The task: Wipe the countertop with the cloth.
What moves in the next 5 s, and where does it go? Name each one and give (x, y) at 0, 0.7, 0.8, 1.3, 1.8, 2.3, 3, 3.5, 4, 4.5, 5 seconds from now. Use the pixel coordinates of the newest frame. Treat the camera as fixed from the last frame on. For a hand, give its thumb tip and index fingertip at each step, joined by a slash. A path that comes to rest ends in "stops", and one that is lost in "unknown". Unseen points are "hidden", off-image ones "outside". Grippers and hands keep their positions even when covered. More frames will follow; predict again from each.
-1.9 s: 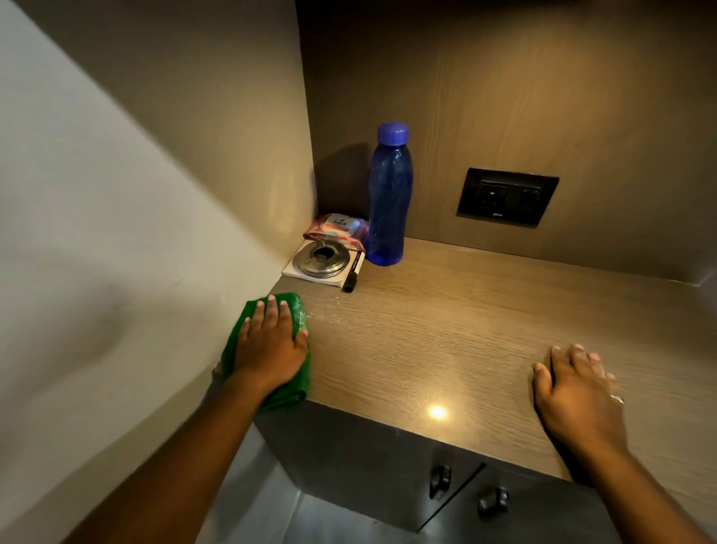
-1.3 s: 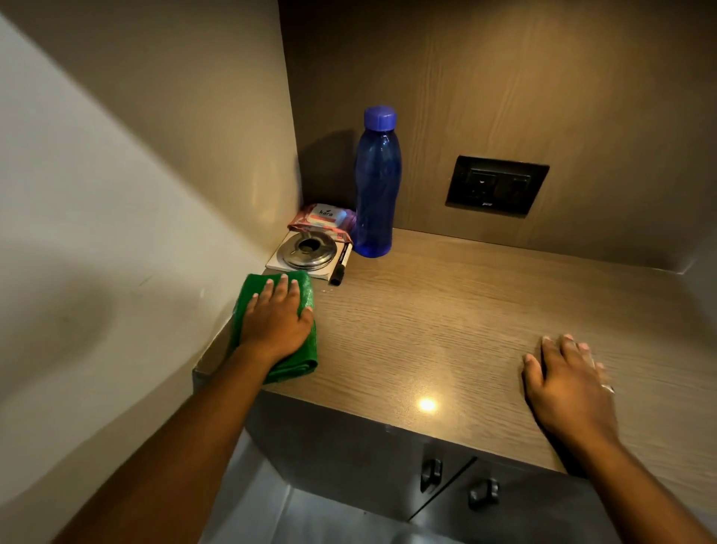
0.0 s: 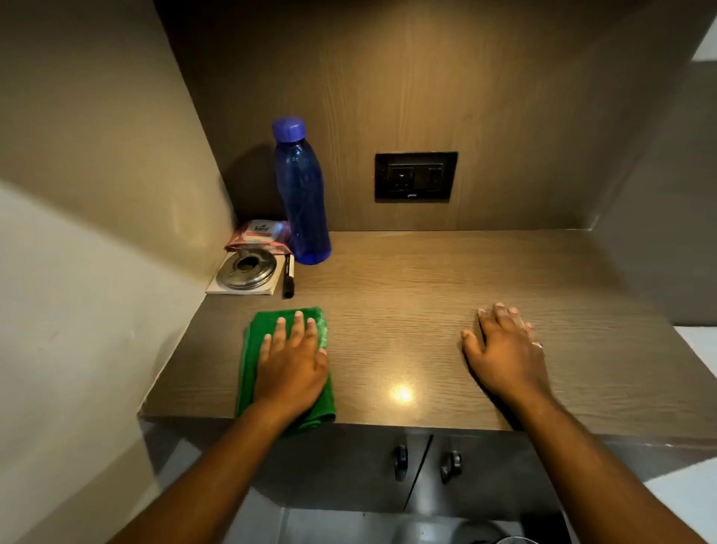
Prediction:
green folded cloth: (287, 368) (411, 256) (456, 257) (569, 302) (692, 377) (641, 371) (601, 253) (580, 310) (574, 327) (691, 376) outside
left hand: (322, 343)/(312, 312) (420, 249)/(399, 232) (465, 254)/(443, 231) (468, 277)/(450, 257) (463, 281)/(444, 261) (464, 279)/(446, 260) (465, 278)/(447, 257) (463, 279)/(445, 258) (554, 331)/(521, 326) (660, 350)/(672, 338) outside
right hand: (466, 331)/(484, 313) (640, 341)/(641, 334) (640, 339)/(643, 329) (567, 279)/(578, 261) (622, 349)/(638, 322) (588, 353)/(591, 320) (576, 232)/(599, 230) (511, 300)/(514, 273) (574, 327)/(580, 331) outside/(676, 368) outside

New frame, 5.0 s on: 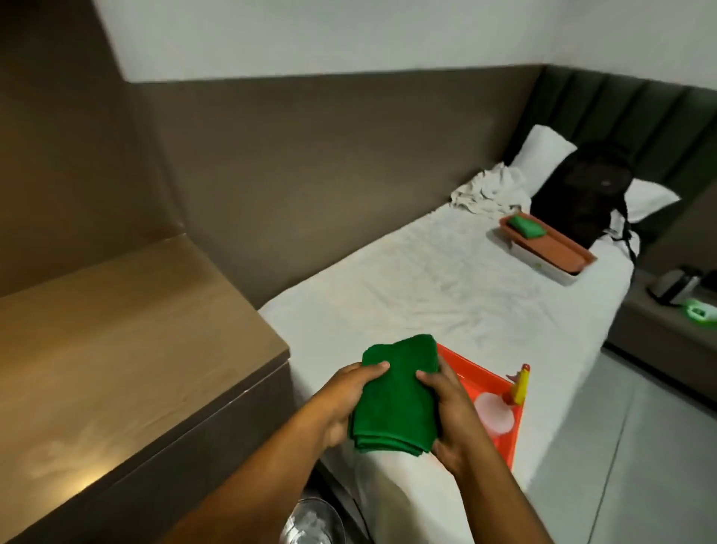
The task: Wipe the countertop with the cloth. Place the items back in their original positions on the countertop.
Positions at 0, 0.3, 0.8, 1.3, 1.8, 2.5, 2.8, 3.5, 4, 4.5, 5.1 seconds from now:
green folded cloth: (397, 395) (452, 379) (451, 383) (461, 384) hidden hidden hidden hidden hidden hidden hidden
blue water bottle: outside outside outside outside outside outside outside outside (150, 220) (143, 225) (145, 230)
left hand: (392, 370)/(395, 373) (438, 379)/(442, 356) (425, 408)/(423, 404) (366, 365)/(352, 347) outside outside outside outside (101, 284)/(107, 249) (34, 311)/(9, 274) outside
right hand: (413, 377)/(412, 350) (464, 394)/(467, 360) (450, 395)/(454, 394) (405, 349)/(413, 345) (34, 455)/(89, 382) outside outside outside (72, 204)/(133, 178) (46, 206)/(125, 160) outside

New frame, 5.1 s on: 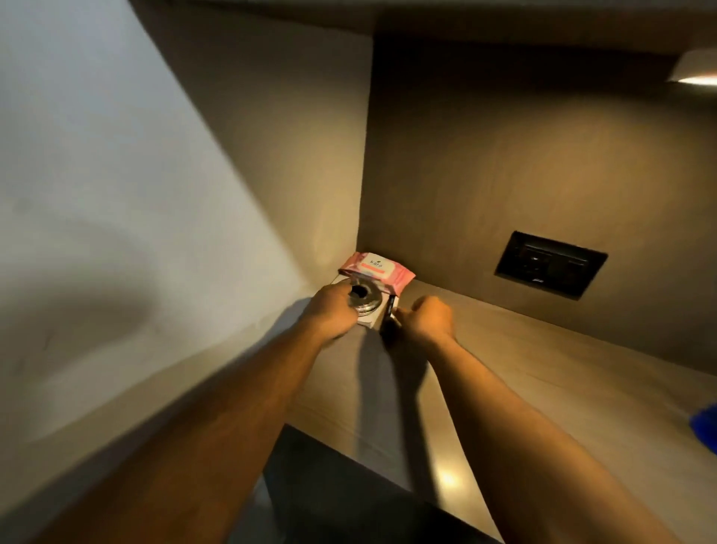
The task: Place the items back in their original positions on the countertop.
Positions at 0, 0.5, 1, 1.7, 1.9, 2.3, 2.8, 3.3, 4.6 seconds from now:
round steel ashtray: (361, 296) (360, 295) (434, 316) (452, 322) (449, 325) stops
black and white marker: (392, 314) (392, 315) (527, 367) (661, 481) (662, 459) (668, 473) stops
pink wet wipes pack: (378, 270) (378, 270) (378, 270) (378, 270) (378, 270) (381, 272) (378, 273) (495, 310) (550, 366)
white paperback book: (366, 311) (366, 311) (366, 311) (366, 311) (366, 311) (366, 311) (366, 311) (366, 311) (361, 285)
left hand: (356, 307)/(360, 296) (363, 312)/(354, 295) (449, 344)/(427, 326) (471, 347)/(448, 328) (450, 316)/(428, 294) (373, 274)/(369, 263) (356, 288)/(362, 260) (469, 327)/(479, 302) (344, 311)/(341, 297)
right hand: (394, 308)/(408, 320) (383, 325)/(391, 328) (526, 386)/(531, 396) (664, 494)/(700, 516) (654, 422)/(674, 432) (409, 284)/(423, 287) (384, 284)/(388, 280) (523, 326)/(514, 328) (371, 309)/(376, 317)

